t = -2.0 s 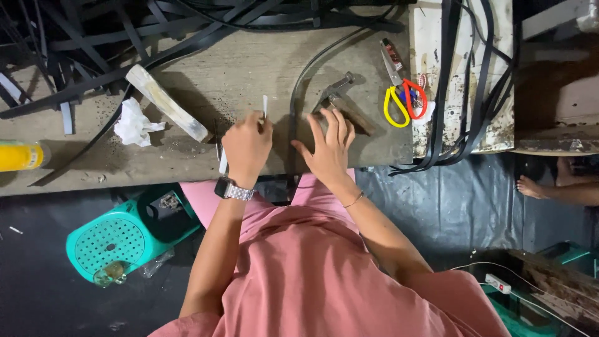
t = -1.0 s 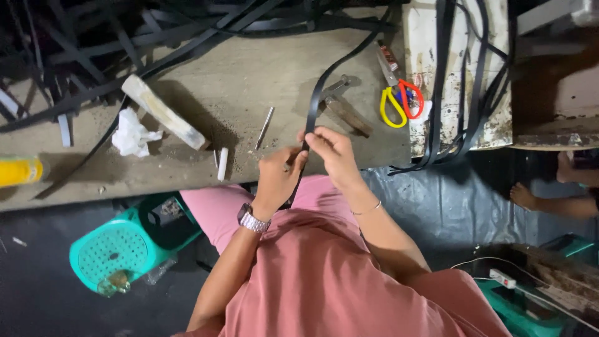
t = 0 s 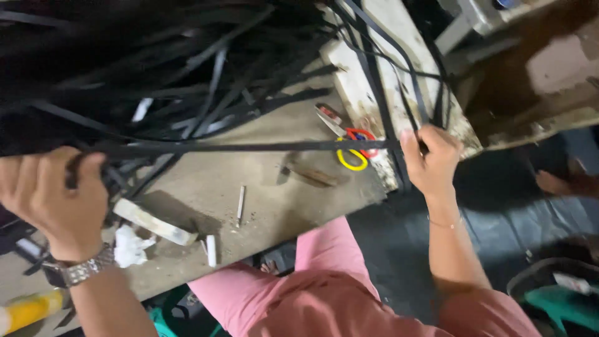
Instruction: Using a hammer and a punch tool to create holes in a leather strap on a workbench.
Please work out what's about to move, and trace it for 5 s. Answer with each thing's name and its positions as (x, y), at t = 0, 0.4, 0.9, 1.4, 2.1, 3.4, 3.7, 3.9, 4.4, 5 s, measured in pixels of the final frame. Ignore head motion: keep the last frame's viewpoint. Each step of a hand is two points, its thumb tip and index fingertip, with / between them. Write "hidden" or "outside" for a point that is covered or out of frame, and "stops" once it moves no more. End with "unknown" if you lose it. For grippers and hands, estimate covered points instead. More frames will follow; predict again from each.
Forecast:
black leather strap: hidden hidden hidden hidden (411, 129) (322, 110) (265, 127) (237, 133) (220, 141) (211, 152)
left hand: (103, 155)/(76, 157) outside (371, 185)/(377, 183) (376, 185)/(385, 185) (379, 215)/(378, 223) (305, 219)/(307, 216) (275, 220)/(276, 217) (261, 224)/(263, 221) (265, 214)/(267, 211) (281, 233)/(269, 226)
right hand: (408, 132)/(426, 156) outside (389, 176)/(390, 166) (406, 185)/(411, 183) (386, 186)/(392, 171) (306, 177)/(299, 172) (256, 179)/(249, 178) (245, 176)/(239, 174) (260, 204)/(255, 195) (255, 207)/(245, 178)

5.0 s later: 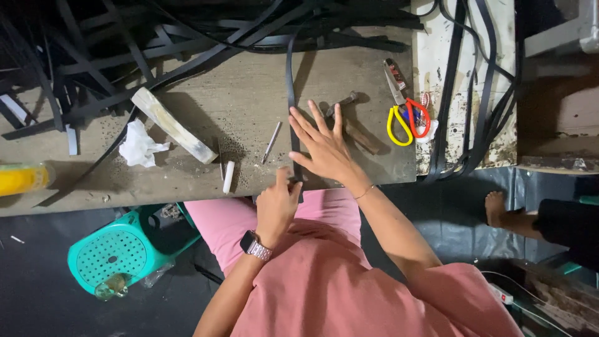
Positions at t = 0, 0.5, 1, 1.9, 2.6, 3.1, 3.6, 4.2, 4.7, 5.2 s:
black leather strap: (289, 75) (281, 92) (274, 100) (288, 100) (296, 100) stops
thin metal punch: (271, 142) (271, 142) (271, 142) (271, 142) (272, 140) (296, 164) (288, 155) (290, 143) (295, 145) (299, 147)
left hand: (302, 185)/(290, 174) (283, 177)/(277, 172) (263, 174)/(259, 171) (296, 179)/(293, 172) (281, 145)/(277, 141) (301, 171)/(297, 163) (286, 150)/(285, 149) (290, 144)/(294, 143) (296, 150)/(298, 149) (296, 153)/(300, 153)
right hand: (286, 150)/(287, 116) (297, 170)/(306, 141) (285, 181)/(288, 151) (294, 168)/(294, 147) (293, 179)/(294, 146) (297, 179)/(296, 151) (299, 183)/(299, 144) (298, 181)/(299, 143) (298, 181)/(300, 143) (347, 134)/(360, 127)

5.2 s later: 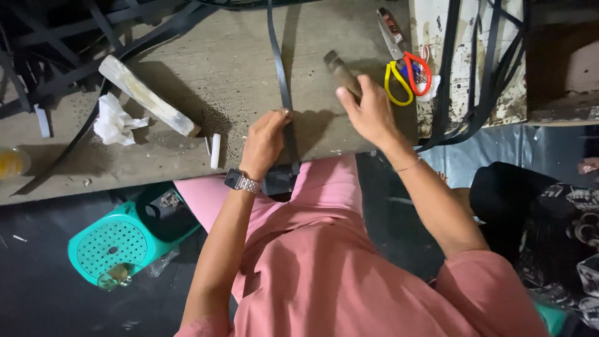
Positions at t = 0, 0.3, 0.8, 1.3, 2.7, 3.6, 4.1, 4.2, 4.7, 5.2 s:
wooden-handled hammer: (345, 79) (319, 114) (330, 108) (345, 81) (345, 81) (315, 115) (336, 99) (340, 86) (343, 81) (343, 81)
thin metal punch: (286, 113) (286, 114) (289, 114) (288, 114) (281, 110) (286, 114) (289, 115) (288, 114) (263, 85) (276, 94)
left hand: (283, 120)/(288, 120) (284, 120)/(290, 122) (282, 119)/(291, 119) (283, 117)/(289, 120) (279, 114)/(284, 114) (282, 118)/(289, 122) (281, 118)/(290, 122) (282, 117)/(288, 121) (262, 86)/(272, 89) (277, 96)/(283, 98)
right hand: (337, 95)/(352, 87) (322, 136)/(336, 128) (329, 129)/(339, 120) (299, 130)/(294, 104) (293, 138)/(292, 113) (321, 133)/(332, 127) (335, 115)/(347, 102) (344, 97)/(353, 84) (290, 131)/(293, 104) (287, 131)/(293, 104)

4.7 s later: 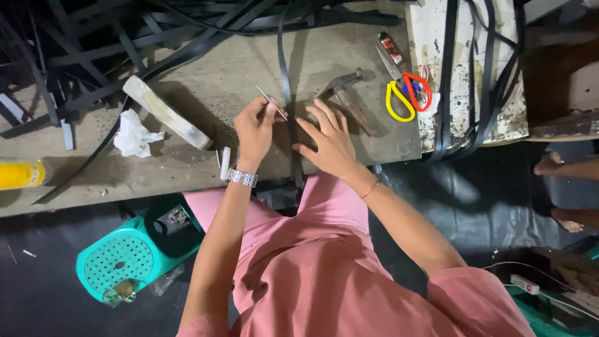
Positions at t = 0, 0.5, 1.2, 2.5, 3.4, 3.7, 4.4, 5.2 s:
wooden-handled hammer: (347, 99) (347, 99) (347, 99) (347, 99) (346, 109) (324, 123) (346, 95) (346, 95)
thin metal punch: (271, 102) (283, 111) (232, 103) (288, 119) (294, 122) (295, 125) (297, 121) (284, 109)
left hand: (271, 103)/(279, 105) (284, 112)/(290, 114) (231, 104)/(238, 100) (287, 121)/(293, 118) (288, 126)/(296, 128) (287, 128)/(292, 131) (290, 125)/(297, 127) (282, 110)/(288, 111)
right hand: (296, 145)/(299, 120) (294, 145)/(299, 120) (293, 142)/(299, 117) (295, 151)/(298, 122) (345, 128)/(351, 125) (329, 142)/(333, 126) (342, 112)/(348, 93) (297, 145)/(303, 124)

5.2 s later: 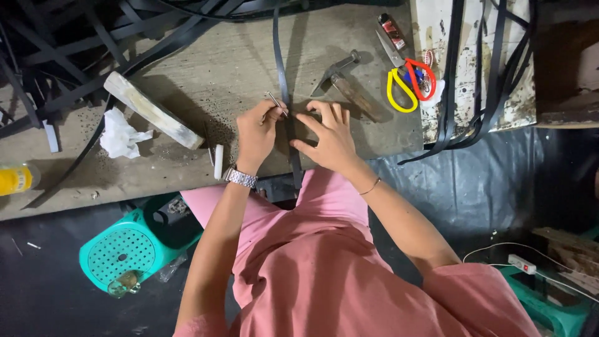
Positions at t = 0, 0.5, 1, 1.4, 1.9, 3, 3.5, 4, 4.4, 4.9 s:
thin metal punch: (278, 104) (252, 96) (256, 163) (274, 179) (278, 186) (279, 162) stops
small white wax stick: (219, 161) (219, 161) (219, 161) (219, 161) (217, 161) (255, 159) (255, 161) (258, 162) (260, 158) (262, 158)
left hand: (276, 105)/(282, 106) (253, 97)/(264, 97) (261, 165)/(261, 160) (275, 180)/(285, 194) (220, 164)/(210, 160) (255, 161)/(247, 165) (261, 166)/(252, 160) (262, 163)/(256, 156) stops
right hand: (293, 141)/(299, 119) (293, 140)/(296, 115) (300, 156)/(296, 146) (275, 181)/(268, 174) (285, 159)/(277, 160) (273, 163)/(273, 159) (273, 162)/(270, 160) (272, 162)/(271, 162) (272, 163)/(278, 162) (273, 162)/(277, 161)

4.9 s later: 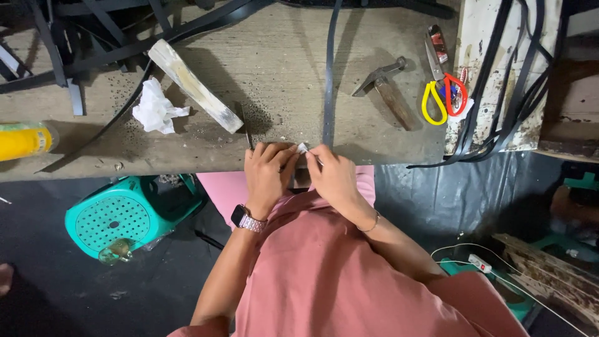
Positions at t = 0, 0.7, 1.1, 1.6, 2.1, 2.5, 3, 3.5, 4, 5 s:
small white wax stick: (299, 151) (271, 137) (268, 142) stops
left hand: (299, 153)/(297, 149) (274, 140)/(273, 135) (291, 157)/(291, 155) (300, 159)/(299, 155) (299, 160)/(298, 156) stops
right hand: (308, 156)/(311, 156) (306, 154)/(306, 146) (304, 155)/(304, 152) (316, 164)/(316, 159) (311, 158)/(313, 161) (313, 161)/(317, 160) (316, 156)/(316, 156) (316, 152)/(321, 150) (311, 158)/(316, 158) (312, 158)/(316, 156)

